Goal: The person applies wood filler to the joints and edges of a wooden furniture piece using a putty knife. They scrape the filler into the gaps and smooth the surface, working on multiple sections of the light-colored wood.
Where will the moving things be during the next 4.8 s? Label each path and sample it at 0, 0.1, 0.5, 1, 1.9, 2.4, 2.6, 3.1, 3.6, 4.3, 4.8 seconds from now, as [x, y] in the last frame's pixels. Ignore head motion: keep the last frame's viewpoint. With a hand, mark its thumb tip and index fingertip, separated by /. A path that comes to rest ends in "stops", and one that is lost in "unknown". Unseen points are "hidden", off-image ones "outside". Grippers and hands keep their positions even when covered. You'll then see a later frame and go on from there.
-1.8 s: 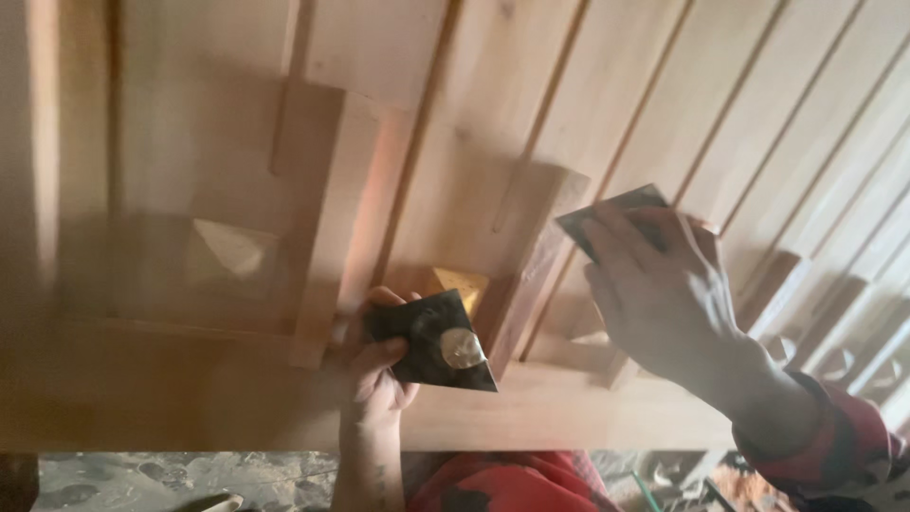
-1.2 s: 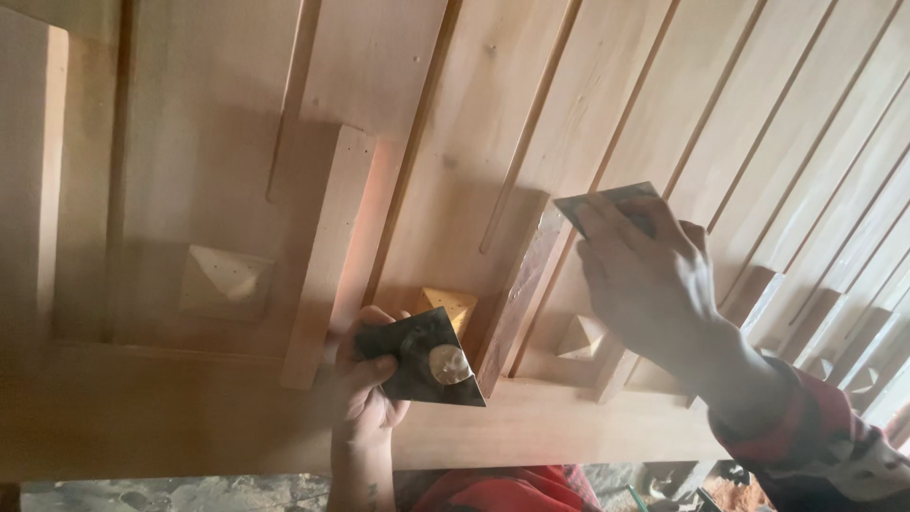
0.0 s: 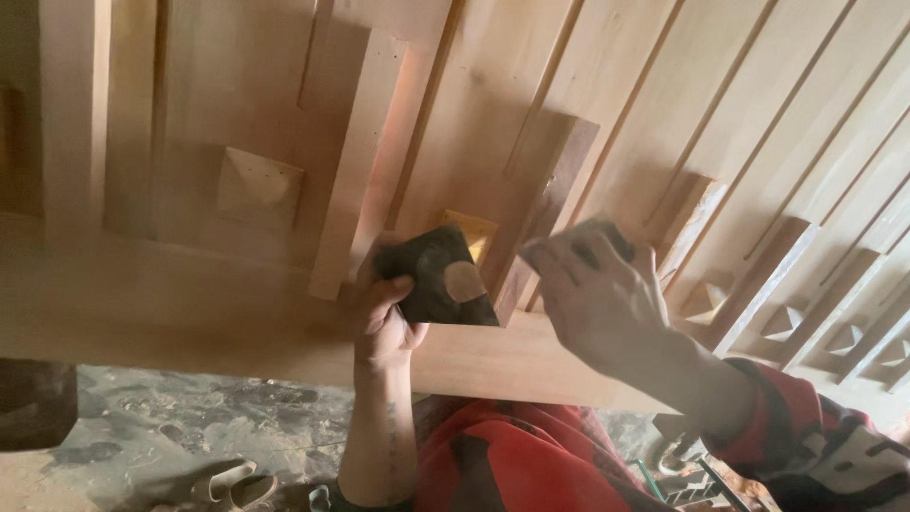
metal scraper with blob of wood filler: [437, 279] [429, 288] [511, 333] [636, 449] [235, 176] [101, 163] [164, 207] [210, 244] [195, 266] [196, 262] [200, 257]
plain metal scraper blade: [580, 247] [574, 275] [619, 387] outside [516, 365] [510, 245] [501, 252] [488, 253] [501, 260] [487, 256] [486, 249]
left hand: [402, 279]/[406, 249] [396, 294]/[391, 259] [482, 342]/[478, 307] [596, 451]/[603, 419] [173, 166]/[188, 113] [64, 168]/[86, 114] [124, 185]/[154, 163] [171, 221]/[207, 206] [154, 235]/[190, 225] [154, 232]/[192, 218] [157, 229]/[198, 213]
right hand: [554, 287]/[534, 254] [556, 306]/[542, 273] [665, 406]/[605, 341] outside [499, 353]/[506, 321] [484, 272]/[487, 228] [475, 279]/[476, 232] [473, 278]/[466, 237] [481, 287]/[476, 240] [461, 289]/[458, 238] [487, 277]/[481, 224]

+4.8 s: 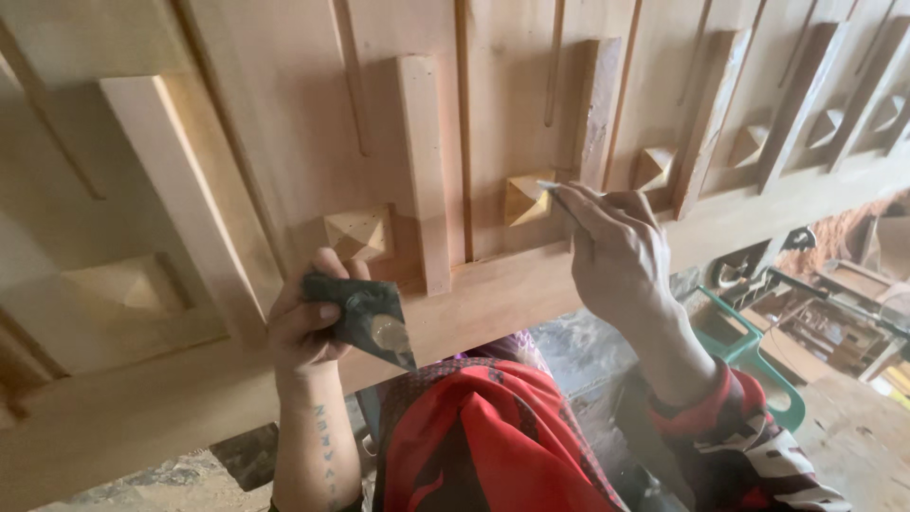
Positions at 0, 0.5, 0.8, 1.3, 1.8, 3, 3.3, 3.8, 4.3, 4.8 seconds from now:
metal scraper with blob of wood filler: [363, 316] [367, 304] [468, 271] [564, 283] [569, 310] [527, 298] stops
plain metal scraper blade: [572, 205] [579, 199] [580, 265] [637, 266] [632, 250] [548, 198] [534, 196] [534, 214] [554, 213] [559, 200]
left hand: [325, 311]/[340, 283] [337, 305]/[338, 272] [454, 298]/[429, 274] [547, 299]/[532, 293] [558, 318]/[548, 316] [527, 309]/[513, 311] [527, 307]/[512, 310] [527, 310]/[512, 309] [528, 305]/[512, 304] [529, 307]/[518, 305]
right hand: [581, 227]/[560, 186] [594, 217]/[571, 183] [610, 277]/[564, 232] [656, 268]/[617, 256] [673, 259]/[628, 268] [551, 216]/[536, 211] [545, 210]/[526, 206] [539, 229]/[522, 223] [566, 229]/[549, 229] [565, 216]/[543, 220]

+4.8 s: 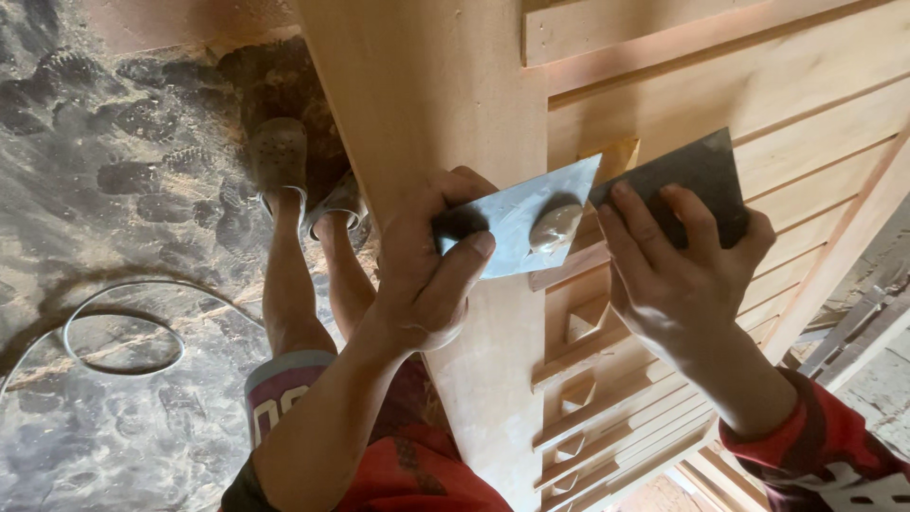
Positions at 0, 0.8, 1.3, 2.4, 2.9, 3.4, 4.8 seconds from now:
metal scraper with blob of wood filler: [520, 223] [498, 224] [489, 170] outside outside outside outside
plain metal scraper blade: [674, 192] [707, 279] [621, 363] [647, 195] [637, 165] [647, 202] [588, 235]
left hand: [480, 239]/[486, 216] [465, 234]/[471, 196] [470, 152]/[477, 101] outside outside outside outside
right hand: [616, 225]/[606, 198] [714, 309]/[709, 259] [668, 379]/[624, 342] [639, 207]/[658, 202] [612, 167]/[656, 162] [642, 208]/[654, 201] [594, 244]/[594, 235]

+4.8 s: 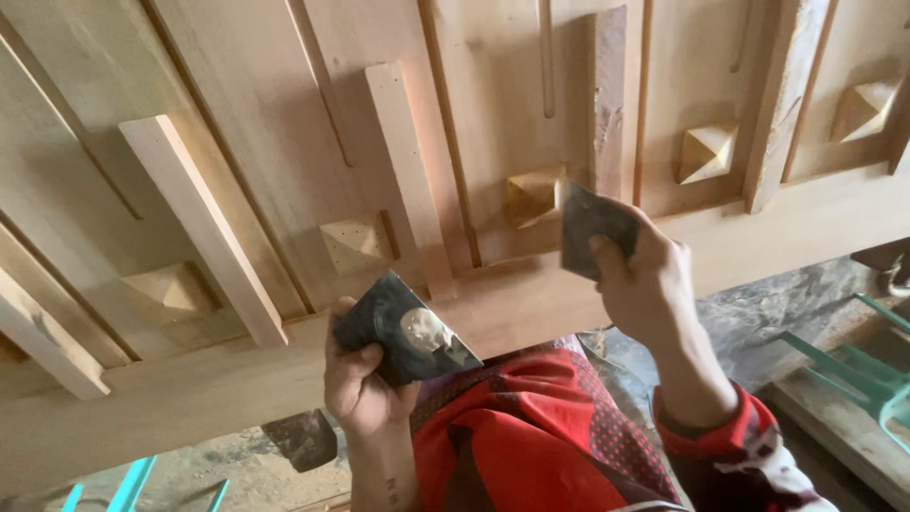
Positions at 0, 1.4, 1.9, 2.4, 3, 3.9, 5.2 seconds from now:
metal scraper with blob of wood filler: [400, 333] [308, 479] [334, 458] outside outside [335, 365] [332, 369]
plain metal scraper blade: [594, 232] outside outside outside outside [401, 83] [429, 131]
left hand: [371, 349]/[354, 305] [263, 496]/[239, 464] [307, 477]/[283, 435] outside outside [303, 374]/[298, 339] [298, 372]/[307, 351]
right hand: [600, 242]/[603, 207] outside outside [513, 501]/[457, 495] outside [404, 116]/[372, 98] [434, 169]/[406, 139]

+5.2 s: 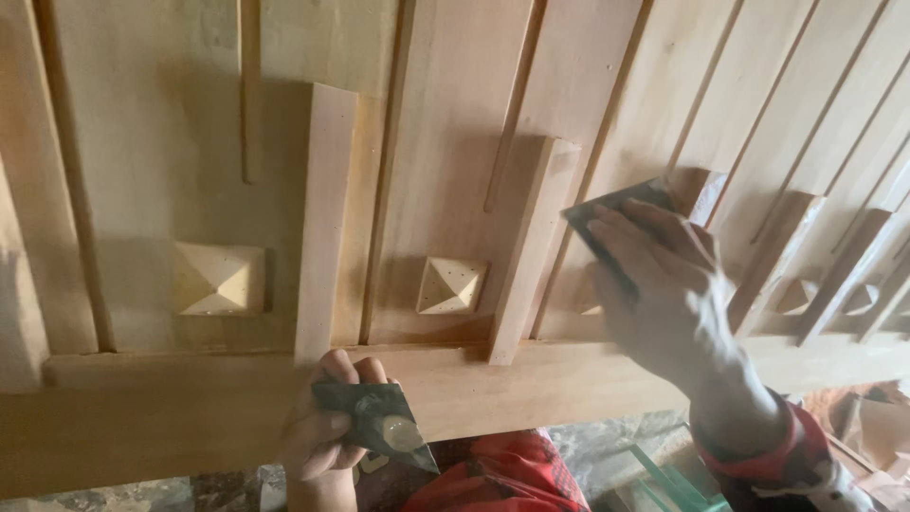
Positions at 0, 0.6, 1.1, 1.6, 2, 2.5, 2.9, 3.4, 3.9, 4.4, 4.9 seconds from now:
metal scraper with blob of wood filler: [377, 421] [376, 422] [373, 416] [376, 410] [372, 412] [372, 413] [371, 413] [399, 375] outside outside [39, 423]
plain metal scraper blade: [620, 222] [618, 227] [576, 300] [562, 324] [558, 333] [550, 348] [547, 361] [487, 412] outside outside [375, 454]
left hand: [335, 417]/[347, 393] [337, 420]/[351, 387] [339, 418]/[348, 382] [338, 418]/[343, 384] [336, 422]/[339, 387] [331, 421]/[336, 384] [333, 422]/[338, 386] [367, 395]/[354, 363] outside/[123, 503] outside outside
right hand: [601, 252]/[597, 220] [584, 266]/[575, 231] [556, 347]/[548, 324] [542, 363]/[528, 353] [535, 377]/[524, 354] [536, 392]/[515, 373] [523, 409]/[508, 374] [503, 445]/[484, 378] outside outside [398, 453]/[385, 409]

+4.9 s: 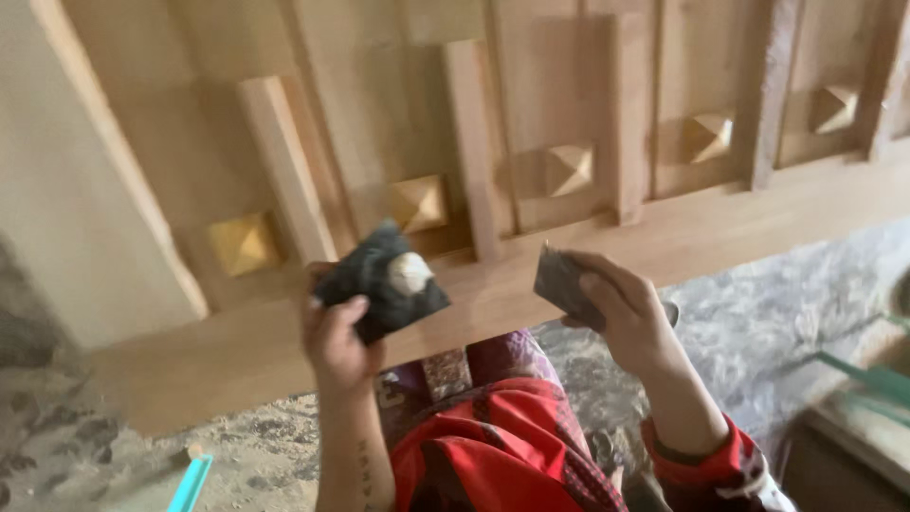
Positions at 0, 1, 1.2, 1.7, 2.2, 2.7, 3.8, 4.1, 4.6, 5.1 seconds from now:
metal scraper with blob of wood filler: [381, 283] [456, 255] [470, 271] [494, 292] [502, 306] [500, 305] [497, 321] [486, 319] [586, 282] [637, 395]
plain metal scraper blade: [567, 283] [608, 134] [617, 150] [595, 143] [617, 151] [587, 134] [611, 187] [594, 200] [646, 315] [696, 411]
left hand: [362, 305]/[344, 285] [426, 262]/[451, 242] [435, 278]/[461, 260] [461, 296]/[487, 282] [471, 308]/[500, 293] [471, 307]/[499, 288] [469, 316]/[491, 304] [462, 308]/[484, 289] [560, 279]/[566, 247] [610, 401]/[611, 362]
right hand: [585, 274]/[563, 255] [584, 148]/[580, 131] [581, 172]/[578, 151] [584, 163]/[578, 149] [591, 178]/[587, 154] [587, 145]/[588, 137] [625, 154]/[613, 160] [610, 175]/[596, 175] [643, 360]/[650, 308] [688, 450]/[690, 420]

